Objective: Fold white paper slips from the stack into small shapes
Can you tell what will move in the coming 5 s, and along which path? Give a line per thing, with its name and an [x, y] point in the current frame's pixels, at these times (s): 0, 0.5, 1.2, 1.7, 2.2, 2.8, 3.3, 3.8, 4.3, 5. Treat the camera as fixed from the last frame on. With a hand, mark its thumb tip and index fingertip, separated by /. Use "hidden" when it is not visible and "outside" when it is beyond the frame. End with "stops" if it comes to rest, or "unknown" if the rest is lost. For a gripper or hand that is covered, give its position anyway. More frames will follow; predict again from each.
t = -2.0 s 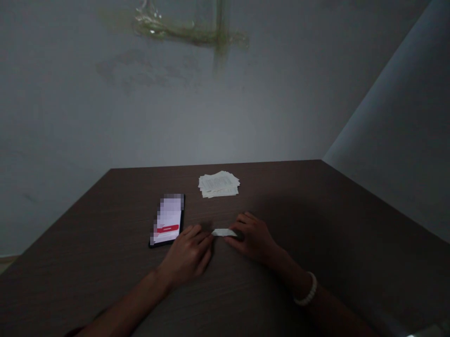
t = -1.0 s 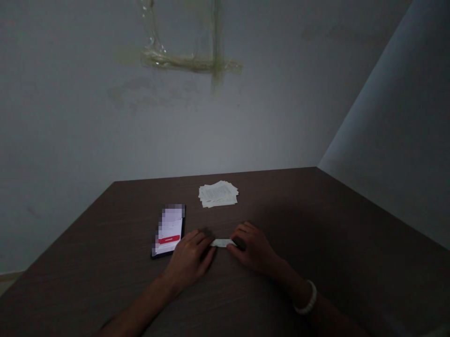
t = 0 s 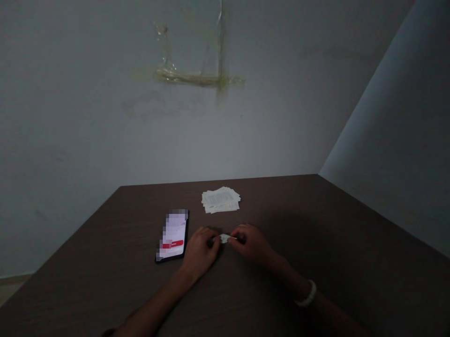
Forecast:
left hand: [219, 237]/[220, 240] [216, 237]/[216, 244] [219, 238]/[223, 245] [220, 239]/[217, 252] [220, 239]/[221, 246] [219, 239]/[222, 238] [221, 239]/[221, 237] [219, 237]/[221, 239] [219, 238]/[221, 239] [220, 237]/[219, 242]
right hand: [230, 240]/[232, 241] [229, 237]/[226, 236] [227, 241]/[224, 234] [228, 238]/[225, 235] [227, 240]/[226, 237] [227, 239]/[225, 236] [229, 240]/[225, 239] [229, 239]/[225, 239] [230, 239]/[225, 240] [228, 243]/[223, 243]

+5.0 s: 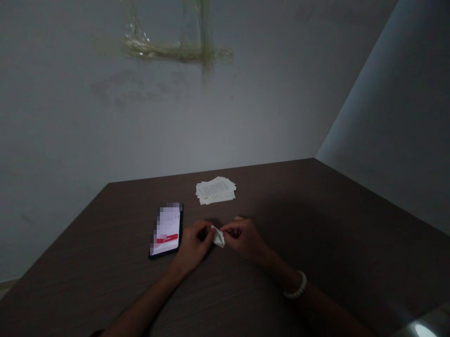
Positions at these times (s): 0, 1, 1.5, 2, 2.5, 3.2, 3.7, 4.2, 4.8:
small folded white paper slip: [219, 237] [219, 238] [219, 235] [214, 228] [216, 227] [219, 228] stops
left hand: [215, 229]/[215, 234] [216, 229]/[217, 233] [213, 229]/[213, 234] [206, 225]/[206, 228] [208, 227]/[210, 229] [212, 229]/[214, 230] stops
right hand: [224, 234]/[219, 234] [225, 233]/[219, 233] [223, 230]/[220, 231] [220, 236]/[218, 230] [223, 233]/[219, 226] stops

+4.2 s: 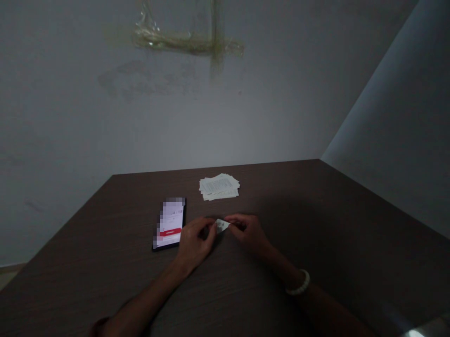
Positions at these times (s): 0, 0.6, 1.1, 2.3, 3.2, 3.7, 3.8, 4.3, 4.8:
small folded white paper slip: [221, 226] [222, 226] [224, 227] [224, 226] [225, 228] [225, 233] [226, 232] [224, 236] [223, 236]
left hand: [216, 225]/[217, 226] [215, 226]/[217, 226] [219, 230]/[220, 228] [218, 226]/[219, 228] [223, 232]/[224, 231] [224, 232]/[222, 236] [223, 232]/[222, 237] stops
right hand: [229, 227]/[224, 221] [229, 226]/[223, 222] [230, 225]/[226, 225] [231, 224]/[223, 223] [230, 223]/[229, 223] [230, 228]/[232, 236] [231, 228]/[232, 235] [230, 226]/[231, 232] [229, 227]/[229, 231]

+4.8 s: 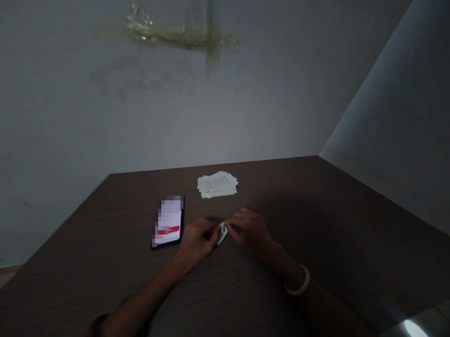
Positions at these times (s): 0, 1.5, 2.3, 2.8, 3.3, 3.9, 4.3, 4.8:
small folded white paper slip: [222, 233] [222, 229] [221, 227] [221, 229] [220, 233] [215, 223] stops
left hand: [219, 228]/[219, 232] [219, 225]/[216, 236] [219, 225]/[213, 238] [219, 226]/[212, 239] [217, 223]/[218, 225] [210, 217]/[210, 218] [211, 217]/[212, 223] [210, 216]/[211, 218]
right hand: [228, 224]/[227, 227] [225, 224]/[223, 226] [227, 222]/[227, 228] [227, 227]/[231, 232] [225, 229]/[228, 232] [223, 235]/[224, 237] [226, 235]/[227, 239] [226, 230]/[224, 233]

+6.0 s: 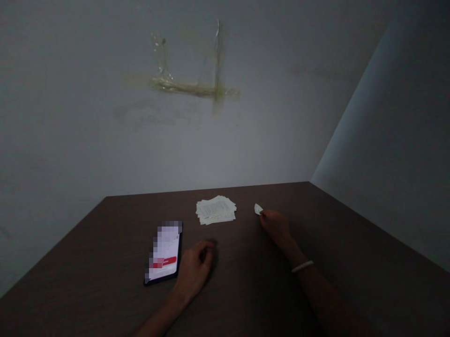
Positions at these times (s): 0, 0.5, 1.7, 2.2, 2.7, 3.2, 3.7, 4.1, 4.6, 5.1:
white printed paper slip: hidden hidden hidden [215, 208] [214, 218] [222, 253] [227, 263] [228, 257] stops
left hand: [210, 250]/[215, 249] [211, 250]/[216, 251] [209, 255]/[217, 253] [210, 256]/[218, 257] [203, 249]/[207, 243] [215, 258]/[215, 251] [214, 259]/[224, 250] [217, 259]/[216, 247] [215, 259]/[217, 241] [224, 267]/[226, 257]
right hand: [262, 216]/[261, 216] [235, 221]/[234, 222] [214, 217]/[214, 219] [213, 214]/[208, 211] [223, 226]/[218, 228] [247, 248]/[237, 241] [242, 255]/[232, 240] [243, 256]/[235, 242] [244, 256]/[236, 236] [246, 252]/[237, 238]

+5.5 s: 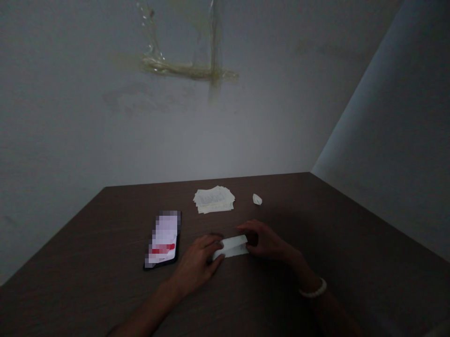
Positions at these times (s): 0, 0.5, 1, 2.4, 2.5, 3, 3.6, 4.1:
white printed paper slip: [230, 246] [231, 249] [226, 241] [227, 244] [226, 245] [223, 233] [226, 241] [229, 251]
left hand: [221, 257]/[224, 248] [221, 259]/[225, 254] [216, 245]/[218, 244] [220, 246]/[220, 247] [219, 243]/[219, 247] [212, 234]/[211, 237] [211, 237]/[214, 236] [213, 241]/[219, 244]
right hand: [251, 246]/[239, 229] [240, 250]/[238, 242] [240, 240]/[242, 231] [236, 234]/[234, 215] [236, 233]/[234, 215] [234, 232]/[235, 230] [238, 232]/[238, 235] [235, 237]/[230, 237]

